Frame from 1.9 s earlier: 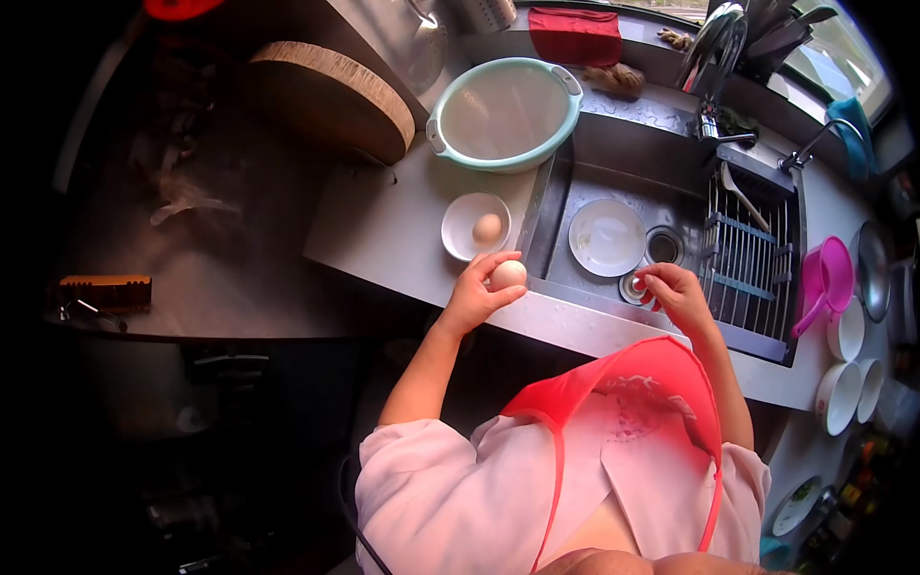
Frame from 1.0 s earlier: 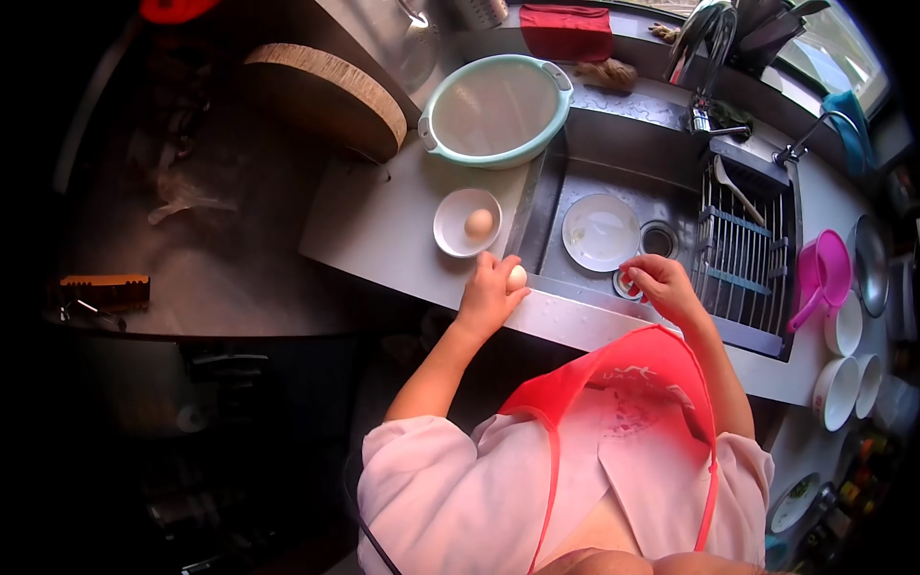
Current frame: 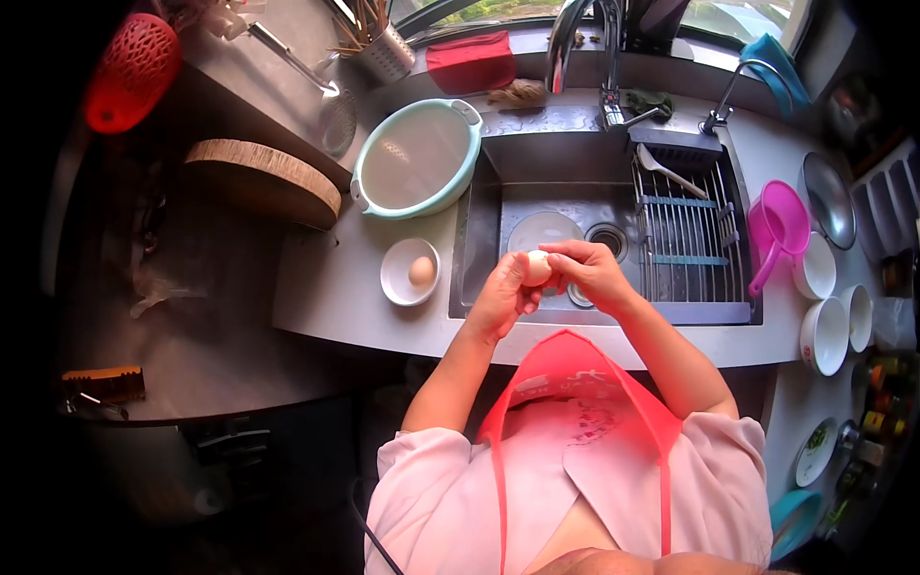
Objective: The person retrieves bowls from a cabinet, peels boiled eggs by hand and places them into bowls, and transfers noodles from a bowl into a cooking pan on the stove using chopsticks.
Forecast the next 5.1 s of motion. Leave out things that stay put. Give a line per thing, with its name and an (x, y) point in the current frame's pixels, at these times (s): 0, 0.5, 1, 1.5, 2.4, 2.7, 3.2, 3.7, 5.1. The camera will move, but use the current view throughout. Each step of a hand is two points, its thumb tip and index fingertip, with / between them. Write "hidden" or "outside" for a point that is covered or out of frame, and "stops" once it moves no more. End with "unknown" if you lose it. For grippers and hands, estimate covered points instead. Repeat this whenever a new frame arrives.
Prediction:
boiled egg: (536, 267) (543, 262) (556, 265) (561, 264) (560, 268) (562, 267) (565, 266) (566, 268) (569, 274)
left hand: (516, 253)/(539, 261) (518, 241)/(552, 253) (554, 254)/(564, 260) (548, 250)/(568, 254) (540, 244)/(566, 261) (545, 243)/(569, 265) (546, 241)/(566, 255) (555, 248)/(573, 259) (561, 258)/(581, 271)
right hand: (553, 258)/(540, 250) (576, 250)/(560, 247) (576, 253)/(563, 251) (590, 260)/(575, 255) (590, 260)/(578, 257) (585, 259)/(572, 250) (592, 256)/(576, 254) (584, 259)/(572, 255) (600, 267)/(587, 265)

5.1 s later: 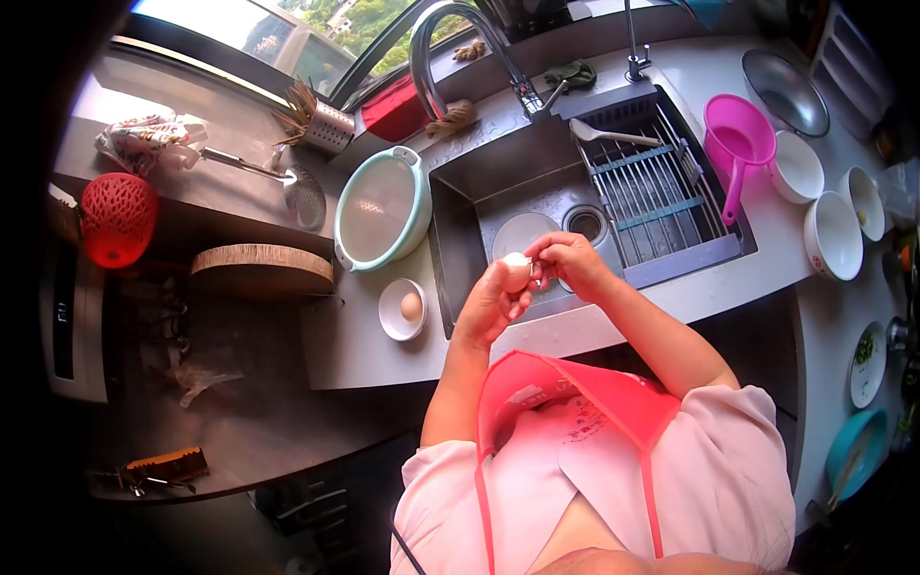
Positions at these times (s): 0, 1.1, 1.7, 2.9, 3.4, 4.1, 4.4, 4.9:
left hand: (496, 260)/(527, 264) (521, 267)/(521, 257) (525, 272)/(520, 256) (525, 277)/(524, 258) (509, 272)/(522, 262) (520, 275)/(531, 268) (523, 274)/(526, 264) (513, 271)/(521, 266)

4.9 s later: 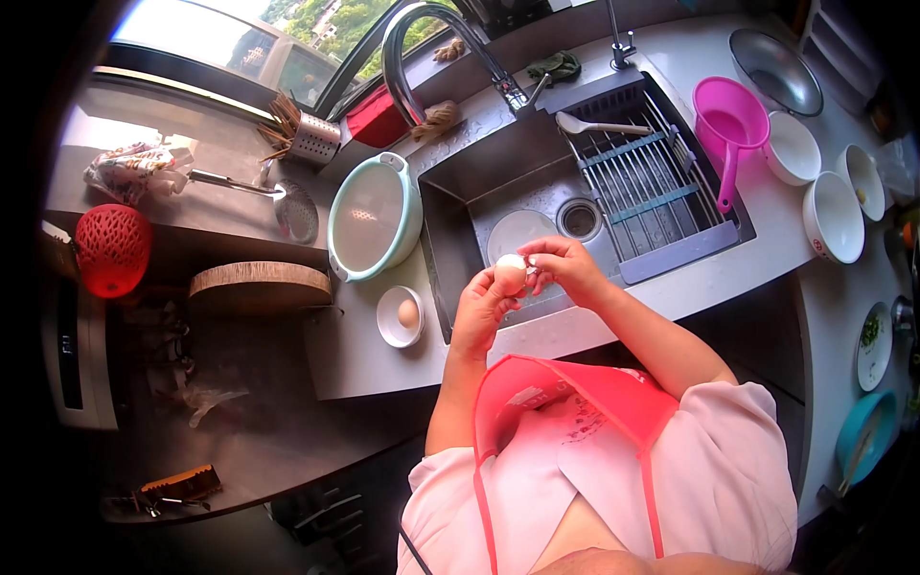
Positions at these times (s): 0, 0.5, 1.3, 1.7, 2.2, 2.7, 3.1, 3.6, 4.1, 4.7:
left hand: (504, 275)/(512, 268) (503, 276)/(518, 269) (507, 271)/(522, 267) (503, 267)/(522, 261) (524, 278)/(529, 264) (521, 277)/(530, 264) (509, 270)/(519, 260) (508, 269)/(525, 264) (501, 271)/(523, 267) (529, 279)/(528, 266)

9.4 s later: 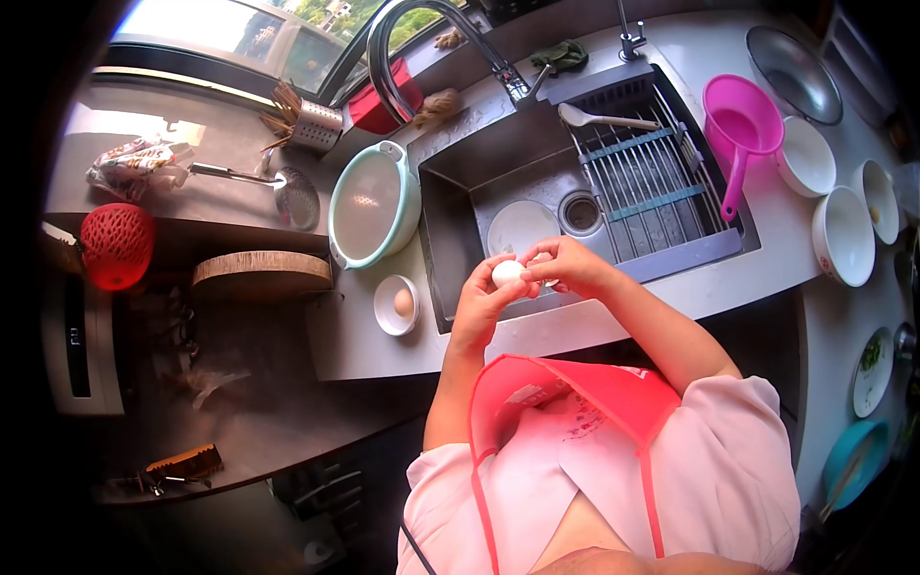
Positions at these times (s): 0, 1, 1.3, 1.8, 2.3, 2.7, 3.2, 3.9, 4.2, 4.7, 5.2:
boiled egg: (507, 275) (478, 289) (442, 337) (372, 447) (446, 475) (484, 468) (468, 459) (394, 480) (391, 433) (417, 383) (454, 349)
eggshell pieces: hidden (505, 272) (467, 322) (393, 427) (426, 403) hidden hidden hidden hidden hidden hidden
left hand: (521, 282)/(516, 258) (492, 294)/(482, 269) (449, 342)/(443, 318) (364, 451)/(368, 436) (441, 480)/(442, 470) (478, 473)/(484, 465) (465, 463)/(466, 454) (389, 486)/(389, 468) (382, 440)/(386, 415) (404, 392)/(415, 358) (434, 355)/(453, 320)
right hand: (528, 274)/(523, 269) (498, 283)/(495, 274) (454, 325)/(457, 322) (385, 422)/(392, 419) (423, 404)/(427, 401) (461, 391)/(456, 389) (454, 393)/(451, 387) (363, 398)/(355, 392) (456, 247)/(467, 244) (455, 245)/(454, 240) (497, 282)/(508, 276)

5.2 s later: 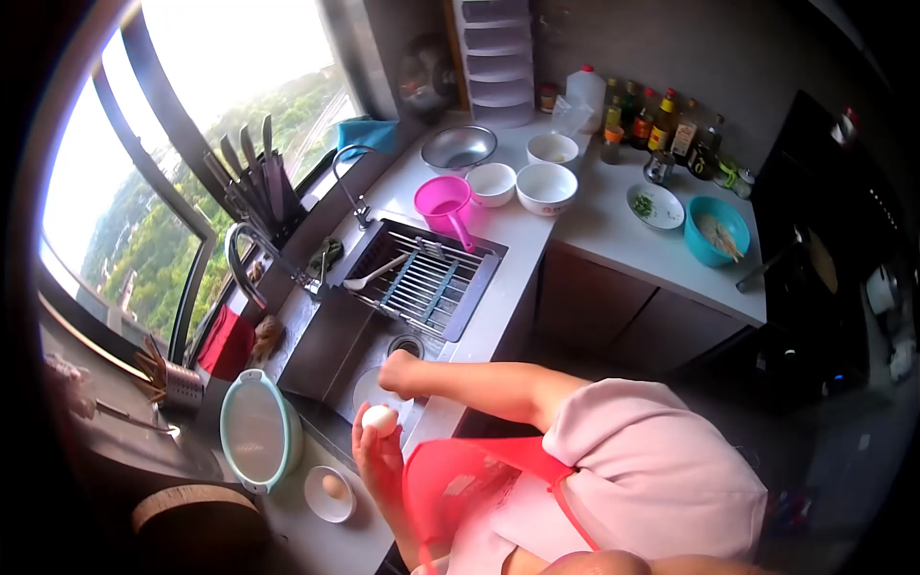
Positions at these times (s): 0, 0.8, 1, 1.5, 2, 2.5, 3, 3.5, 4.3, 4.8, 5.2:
boiled egg: (379, 421) (613, 209) (604, 195) (548, 174) (504, 164) (496, 165) (498, 163) (492, 162) (490, 165) (523, 142) hidden
left hand: (368, 428)/(364, 408) (610, 211)/(606, 207) (603, 199)/(595, 198) (545, 171)/(543, 177) (511, 170)/(505, 158) (490, 173)/(490, 161) (491, 171)/(496, 156) (490, 166)/(492, 150) (486, 170)/(482, 162) (518, 144)/(522, 132) (567, 97)/(564, 90)
right hand: (379, 395)/(383, 389) (617, 219)/(613, 205) (613, 200)/(607, 192) (554, 174)/(546, 173) (512, 165)/(506, 166) (505, 168)/(496, 164) (501, 168)/(494, 165) (496, 166)/(492, 162) (497, 170)/(492, 163) (525, 137)/(521, 142) (578, 96)/(572, 101)

